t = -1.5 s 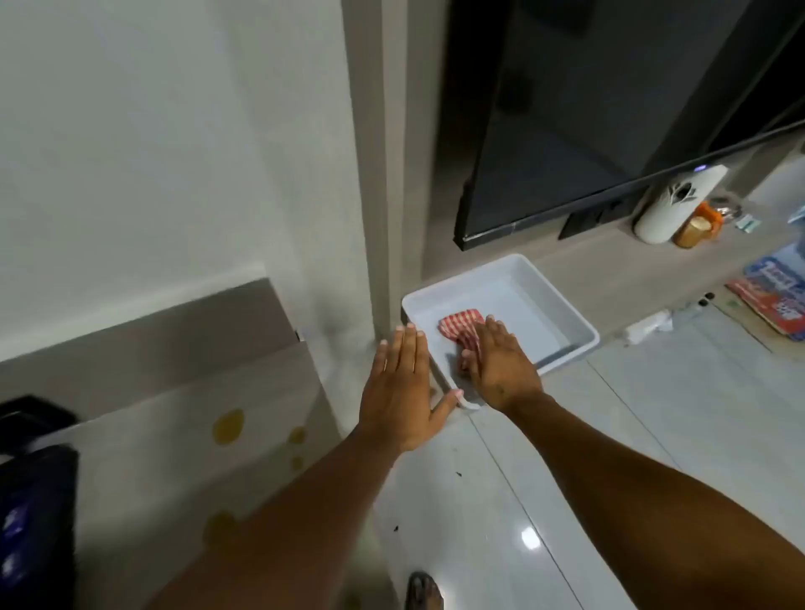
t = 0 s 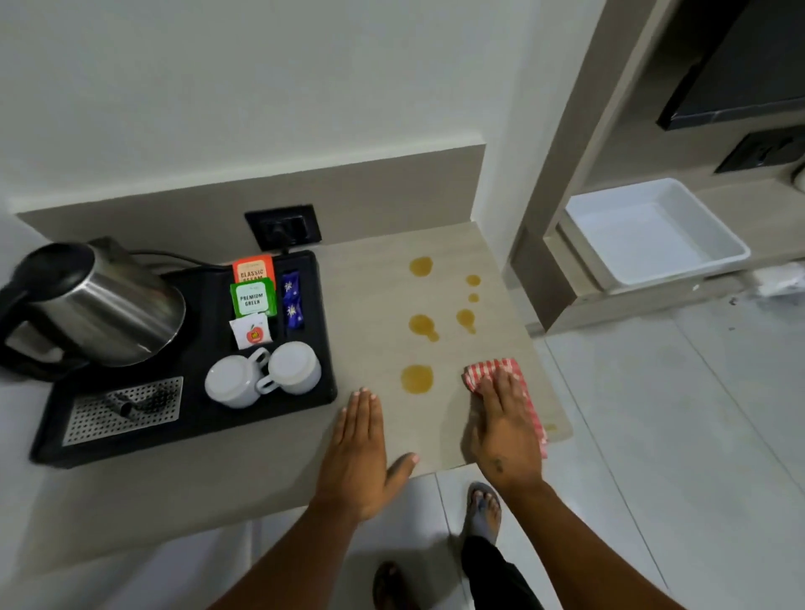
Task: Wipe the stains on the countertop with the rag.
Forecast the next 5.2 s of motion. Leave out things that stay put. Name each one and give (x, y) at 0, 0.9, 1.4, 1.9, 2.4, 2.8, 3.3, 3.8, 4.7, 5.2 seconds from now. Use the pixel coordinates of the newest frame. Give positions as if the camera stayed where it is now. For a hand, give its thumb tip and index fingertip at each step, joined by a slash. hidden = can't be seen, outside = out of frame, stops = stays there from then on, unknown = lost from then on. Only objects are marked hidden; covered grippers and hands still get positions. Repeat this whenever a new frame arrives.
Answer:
red and white checkered rag: (506, 396) (514, 358) (475, 278) (423, 273) (370, 281) (438, 247) (466, 313) (408, 346) (498, 361) (476, 406)
left hand: (415, 452)/(372, 391) (418, 440)/(369, 380) (421, 438)/(370, 379) (413, 445)/(368, 381) (416, 444)/(369, 382) (415, 443)/(368, 380) (416, 442)/(367, 381) (413, 442)/(365, 382) (394, 464)/(350, 406) (393, 467)/(349, 404)
right hand: (476, 410)/(488, 376) (498, 369)/(503, 341) (471, 296)/(461, 276) (430, 291)/(409, 275) (379, 297)/(353, 284) (433, 262)/(425, 252) (467, 336)/(452, 309) (417, 371)/(392, 345) (492, 382)/(481, 356) (469, 450)/(460, 398)

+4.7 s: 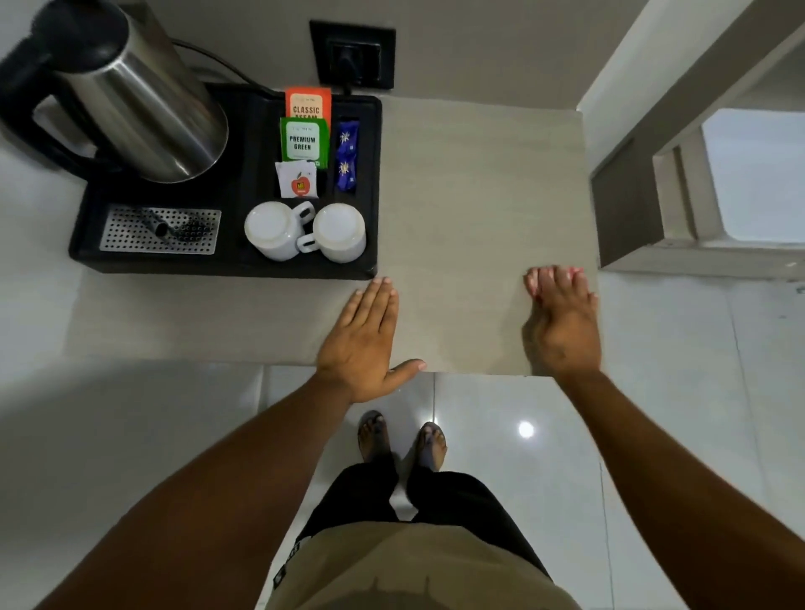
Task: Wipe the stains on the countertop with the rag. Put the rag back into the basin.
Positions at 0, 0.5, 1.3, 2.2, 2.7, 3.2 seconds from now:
red and white checkered rag: (557, 285) (518, 325) (562, 271) (559, 181) (763, 140) (745, 159)
left hand: (422, 357)/(389, 290) (421, 359)/(388, 289) (441, 341)/(406, 280) (496, 264)/(465, 208) (643, 206)/(620, 152) (666, 189)/(645, 139)
right hand: (544, 305)/(539, 276) (497, 363)/(504, 313) (544, 290)/(549, 252) (542, 184)/(531, 161) (734, 175)/(744, 134) (721, 155)/(723, 156)

